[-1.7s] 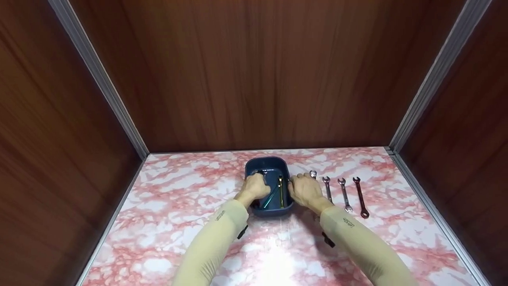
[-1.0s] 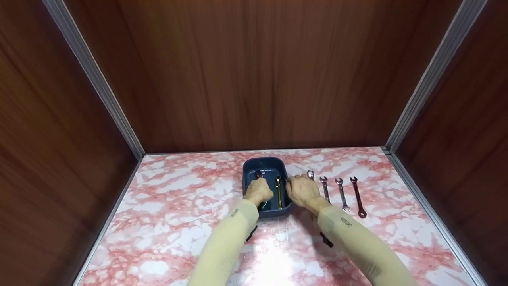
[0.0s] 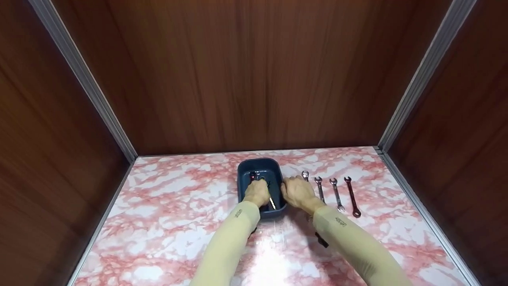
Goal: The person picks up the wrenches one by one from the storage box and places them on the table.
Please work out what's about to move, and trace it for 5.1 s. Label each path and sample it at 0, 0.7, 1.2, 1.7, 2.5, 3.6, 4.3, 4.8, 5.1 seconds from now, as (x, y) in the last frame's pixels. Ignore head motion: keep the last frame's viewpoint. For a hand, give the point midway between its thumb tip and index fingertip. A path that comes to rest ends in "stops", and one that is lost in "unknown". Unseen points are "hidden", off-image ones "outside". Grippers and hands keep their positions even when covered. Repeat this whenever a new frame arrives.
teal green wrench: hidden (257, 197) (257, 191) (249, 185) (230, 188) (225, 203) stops
left hand: (270, 190) (266, 190) (260, 185) (254, 179) (235, 182) (228, 195) (227, 193) (232, 186) (238, 182)

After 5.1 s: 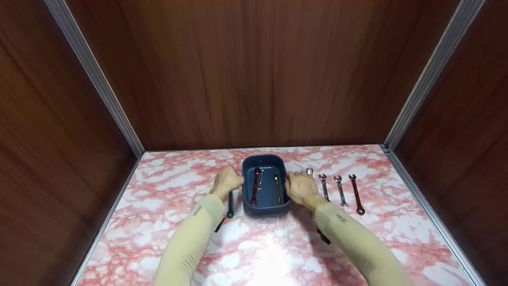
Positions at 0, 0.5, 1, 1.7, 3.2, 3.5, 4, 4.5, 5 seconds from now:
dark red wrench: (255, 187) (255, 187) (255, 187) (255, 187) (260, 187) (260, 186) (264, 180) (257, 176) (249, 172)
left hand: (242, 177) (253, 168) (261, 170) (270, 170) (268, 183) (269, 184) (268, 176) (262, 173) (256, 171)

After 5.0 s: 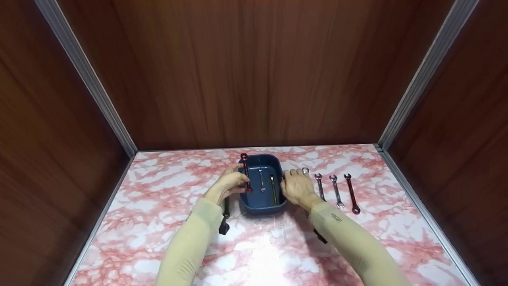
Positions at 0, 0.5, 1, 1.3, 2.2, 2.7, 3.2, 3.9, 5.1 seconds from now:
dark red wrench: (246, 172) (240, 176) (228, 182) (223, 185) (214, 195) stops
left hand: (252, 171) (245, 173) (234, 180) (228, 183) (218, 191) (217, 196) (214, 198) (214, 196) (236, 181)

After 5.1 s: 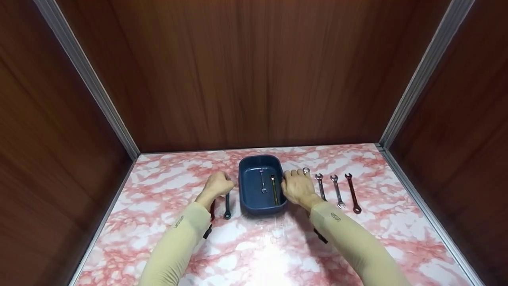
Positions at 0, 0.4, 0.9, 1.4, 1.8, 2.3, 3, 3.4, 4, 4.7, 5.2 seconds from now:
left hand: (237, 182) (245, 176) (257, 172) (265, 172) (265, 178) (267, 179) (265, 184) (266, 193) (270, 186) (276, 184) (269, 186)

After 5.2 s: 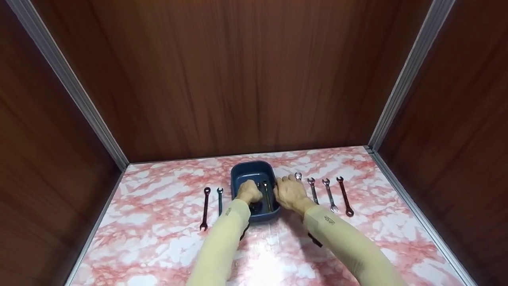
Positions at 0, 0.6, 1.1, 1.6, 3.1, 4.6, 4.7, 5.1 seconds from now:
small silver wrench: (258, 194) (252, 189) (247, 182) (236, 182) (199, 198) (190, 210) stops
left hand: (262, 192) (257, 185) (252, 179) (243, 178) (204, 196) (194, 209) stops

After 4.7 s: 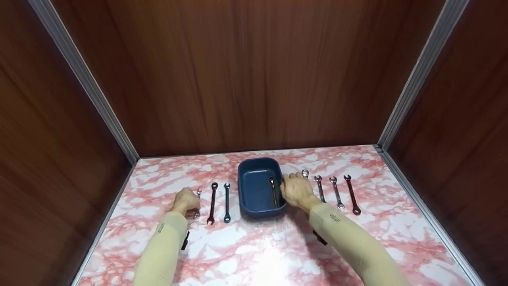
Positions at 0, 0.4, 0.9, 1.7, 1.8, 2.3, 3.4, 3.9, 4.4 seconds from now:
left hand: (201, 203) (200, 203) (203, 195) (218, 186) (219, 185) (226, 179) (251, 174) (263, 179) (272, 184)

